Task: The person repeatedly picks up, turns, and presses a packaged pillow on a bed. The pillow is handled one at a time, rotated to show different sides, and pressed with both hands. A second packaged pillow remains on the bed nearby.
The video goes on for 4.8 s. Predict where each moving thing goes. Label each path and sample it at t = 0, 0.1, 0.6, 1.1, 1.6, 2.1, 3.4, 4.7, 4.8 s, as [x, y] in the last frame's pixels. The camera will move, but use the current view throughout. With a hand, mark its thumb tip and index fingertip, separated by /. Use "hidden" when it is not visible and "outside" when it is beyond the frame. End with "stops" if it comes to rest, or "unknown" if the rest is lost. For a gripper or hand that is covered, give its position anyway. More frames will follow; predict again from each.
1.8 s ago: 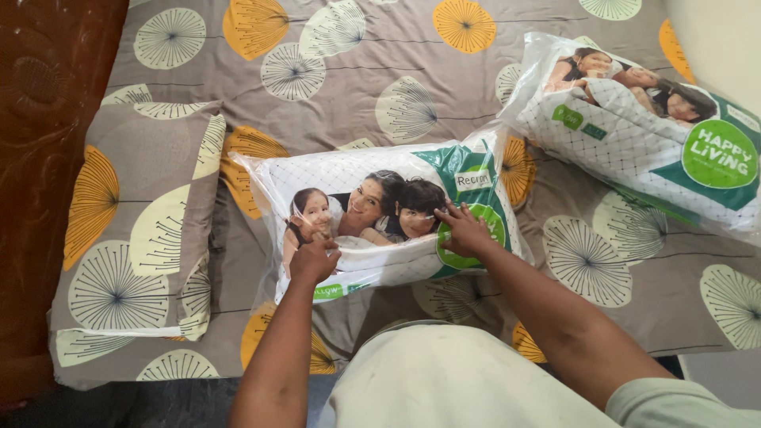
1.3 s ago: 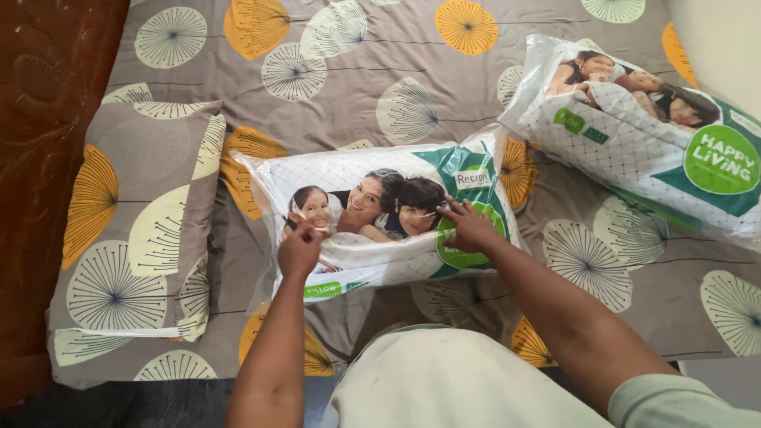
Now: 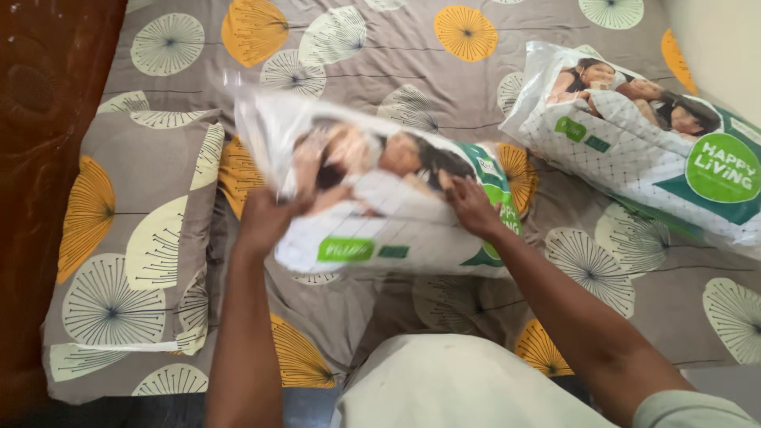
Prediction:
white pillow in printed plastic packaging: [380, 190] [377, 179] [371, 162] [404, 153] [404, 153] [379, 158] [425, 225] stops
left hand: [312, 199]/[304, 203] [332, 178]/[321, 187] [280, 123]/[315, 109] [294, 136]/[321, 121] [346, 132]/[375, 117] [319, 151]/[339, 137] [315, 214]/[285, 200] [397, 218]/[375, 195] [398, 218]/[376, 192]
right hand: [449, 189]/[456, 179] [458, 163]/[451, 177] [462, 139]/[430, 134] [500, 125]/[485, 105] [453, 120]/[449, 68] [378, 143]/[391, 88] [494, 216]/[523, 194] [419, 199]/[431, 174] [419, 199]/[432, 176]

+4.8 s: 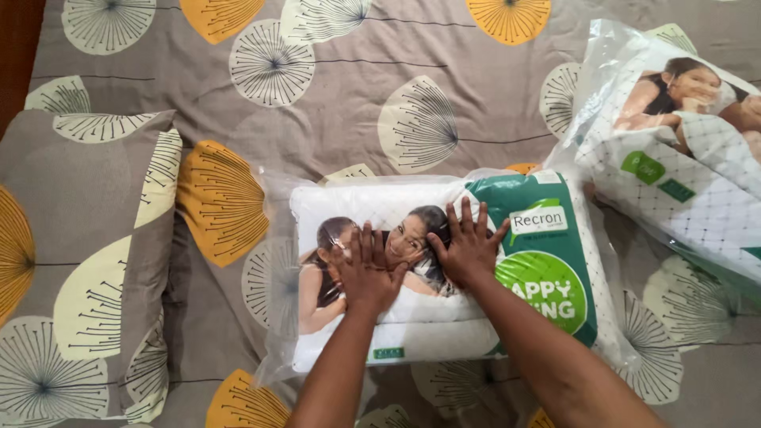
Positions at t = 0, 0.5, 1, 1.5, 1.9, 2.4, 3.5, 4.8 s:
white pillow in printed plastic packaging: [442, 269] [434, 267] [427, 269] [432, 271] [432, 271] [429, 272] [413, 268] [400, 278]
left hand: [405, 266]/[377, 228] [398, 234]/[361, 201] [394, 241]/[357, 213] [391, 237]/[351, 212] [398, 249]/[357, 225] [387, 267]/[353, 235] [371, 260]/[341, 225] [375, 273]/[338, 235]
right hand: [432, 236]/[451, 204] [431, 246]/[444, 206] [492, 219]/[509, 194] [521, 228]/[545, 203] [516, 240]/[539, 215] [499, 261]/[532, 233] [509, 265]/[544, 246] [434, 278]/[456, 239]

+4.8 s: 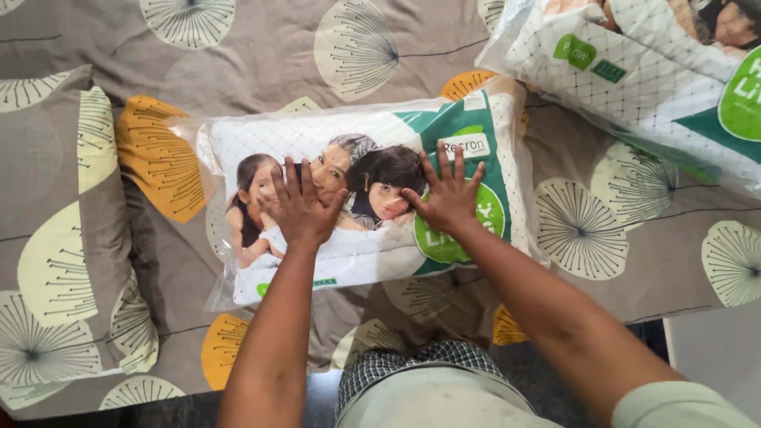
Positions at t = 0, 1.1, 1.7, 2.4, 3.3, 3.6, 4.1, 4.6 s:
left hand: [345, 195]/[303, 161] [351, 196]/[309, 161] [349, 195]/[308, 159] [359, 235]/[323, 191] [359, 242]/[323, 197] [345, 196]/[307, 164] stops
right hand: [404, 192]/[423, 151] [463, 145]/[489, 126] [424, 193]/[444, 154] [416, 235]/[427, 190] [432, 209]/[459, 170] [432, 209]/[457, 169] [402, 192]/[425, 147] [388, 187]/[403, 145]

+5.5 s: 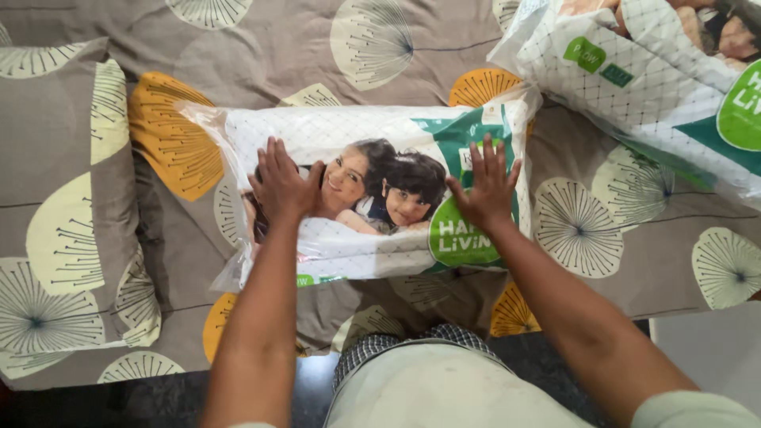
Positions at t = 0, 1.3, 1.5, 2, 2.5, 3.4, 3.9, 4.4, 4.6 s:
left hand: [322, 167]/[281, 142] [343, 220]/[307, 190] [338, 207]/[301, 179] [291, 206]/[255, 200] [252, 220]/[220, 225] [339, 156]/[308, 136] [334, 172]/[300, 143] [332, 177]/[297, 149] [333, 187]/[297, 155]
right hand: [449, 180]/[474, 145] [450, 236]/[474, 191] [450, 223]/[473, 177] [457, 207]/[486, 169] [430, 191]/[456, 149] [397, 179]/[408, 141] [420, 161]/[439, 125] [451, 151]/[473, 126] [459, 167]/[481, 140]

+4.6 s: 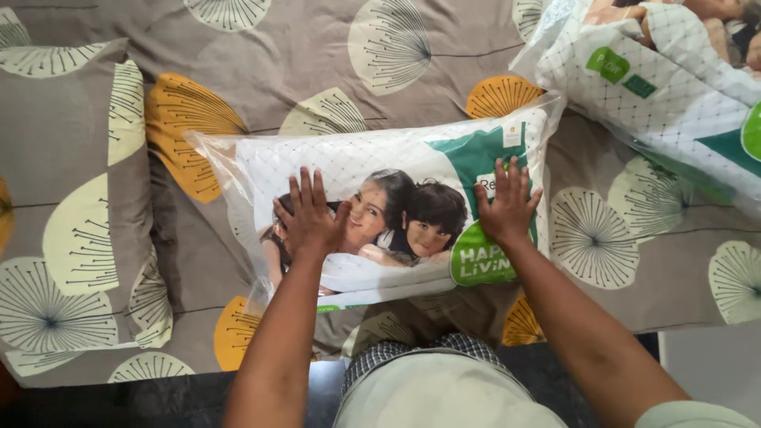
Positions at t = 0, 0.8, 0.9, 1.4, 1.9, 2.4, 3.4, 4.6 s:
left hand: [350, 203]/[315, 170] [376, 249]/[352, 208] [375, 238]/[352, 199] [364, 294]/[370, 233] [363, 291]/[333, 218] [378, 267]/[335, 194] [341, 195]/[305, 169] [353, 177]/[319, 149]
right hand: [477, 187]/[499, 160] [451, 253]/[468, 210] [449, 243]/[466, 202] [483, 267]/[480, 224] [484, 268]/[517, 212] [471, 238]/[503, 188] [439, 181]/[461, 145] [467, 161]/[487, 136]

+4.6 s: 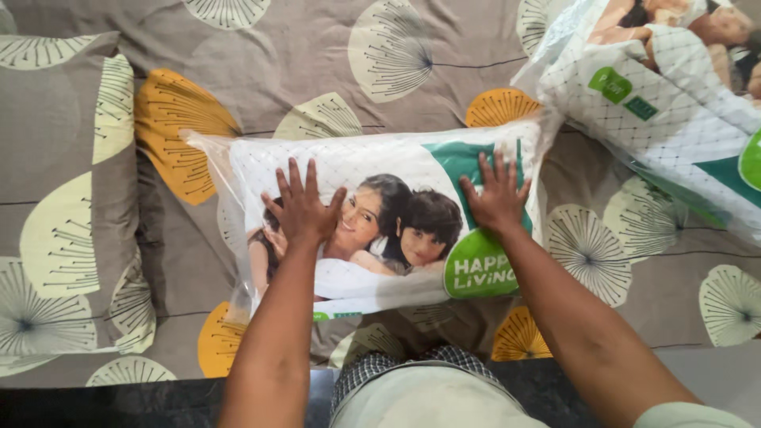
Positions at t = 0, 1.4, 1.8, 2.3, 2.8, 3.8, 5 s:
left hand: [345, 190]/[311, 160] [355, 294]/[347, 215] [342, 303]/[338, 223] [345, 297]/[318, 216] [337, 302]/[310, 224] [343, 295]/[308, 216] [368, 252]/[318, 200]
right hand: [462, 177]/[483, 151] [447, 289]/[449, 224] [472, 292]/[483, 227] [476, 285]/[498, 218] [491, 280]/[528, 216] [450, 256]/[480, 195] [396, 224]/[409, 184]

